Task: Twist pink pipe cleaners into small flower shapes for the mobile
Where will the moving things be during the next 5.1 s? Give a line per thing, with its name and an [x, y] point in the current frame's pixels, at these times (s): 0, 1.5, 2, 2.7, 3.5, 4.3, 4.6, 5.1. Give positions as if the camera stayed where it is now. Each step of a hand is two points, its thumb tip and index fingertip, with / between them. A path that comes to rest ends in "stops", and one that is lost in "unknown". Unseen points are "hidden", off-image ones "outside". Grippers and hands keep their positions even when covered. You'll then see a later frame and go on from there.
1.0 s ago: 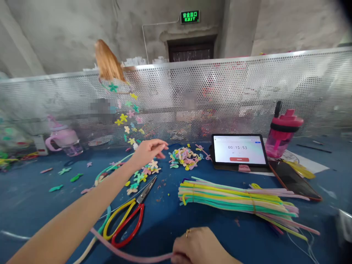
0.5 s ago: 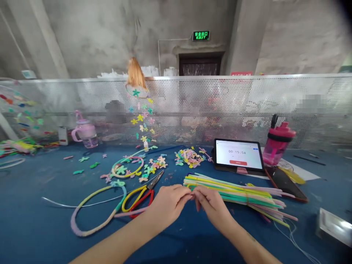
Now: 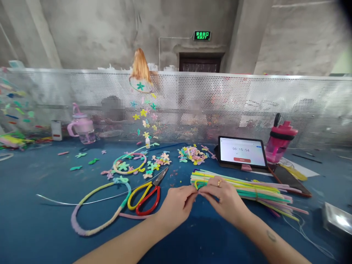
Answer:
pink pipe cleaner: [144, 217] [154, 220] [156, 220] [155, 222] [154, 222] [154, 216] [152, 219] [155, 210]
left hand: [196, 195]/[198, 203] [197, 191]/[198, 199] [200, 193]/[200, 198] [200, 197]/[202, 204] [202, 195]/[202, 203] [198, 194]/[201, 195] stops
right hand: [203, 191]/[199, 196] [199, 187]/[203, 193] [201, 185]/[204, 192] [200, 188]/[204, 194] [201, 187]/[204, 195] [204, 184]/[202, 192] [203, 186]/[202, 190] [202, 186]/[202, 191]

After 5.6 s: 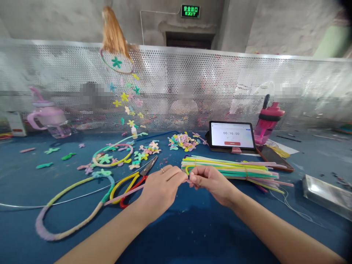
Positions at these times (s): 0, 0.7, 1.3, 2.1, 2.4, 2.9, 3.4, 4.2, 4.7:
pink pipe cleaner: [136, 189] [135, 188] [141, 197] [141, 207] [142, 208] [142, 209] [142, 205] [142, 178] [145, 171]
left hand: [181, 178]/[186, 181] [183, 180]/[184, 182] [185, 184]/[189, 186] [188, 183]/[190, 184] [189, 185]/[191, 187] [189, 185]/[191, 190] [189, 185]/[190, 189] [182, 179]/[183, 186] [182, 181]/[182, 187]
right hand: [190, 178]/[190, 183] [187, 186]/[190, 189] [188, 186]/[191, 185] [190, 173]/[192, 178] [189, 175]/[194, 180] [188, 177]/[193, 182] [190, 173]/[193, 179] [187, 180]/[190, 185] [185, 183]/[189, 187]

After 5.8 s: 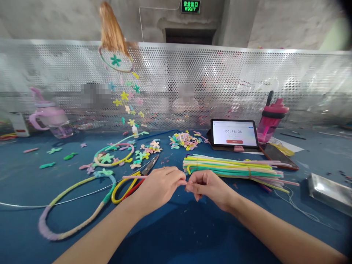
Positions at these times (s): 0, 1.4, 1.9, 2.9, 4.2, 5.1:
pink pipe cleaner: [142, 177] [145, 200] [145, 203] [175, 229] [163, 225] [167, 221]
left hand: [184, 181]/[185, 184] [187, 186]/[192, 191] [188, 190]/[193, 184] [192, 186]/[196, 185] [189, 175]/[186, 183] [186, 175]/[189, 172]
right hand: [186, 189]/[190, 191] [190, 178]/[195, 184] [191, 177]/[195, 184] [190, 175]/[197, 182] [190, 174]/[194, 180] [192, 173]/[193, 180]

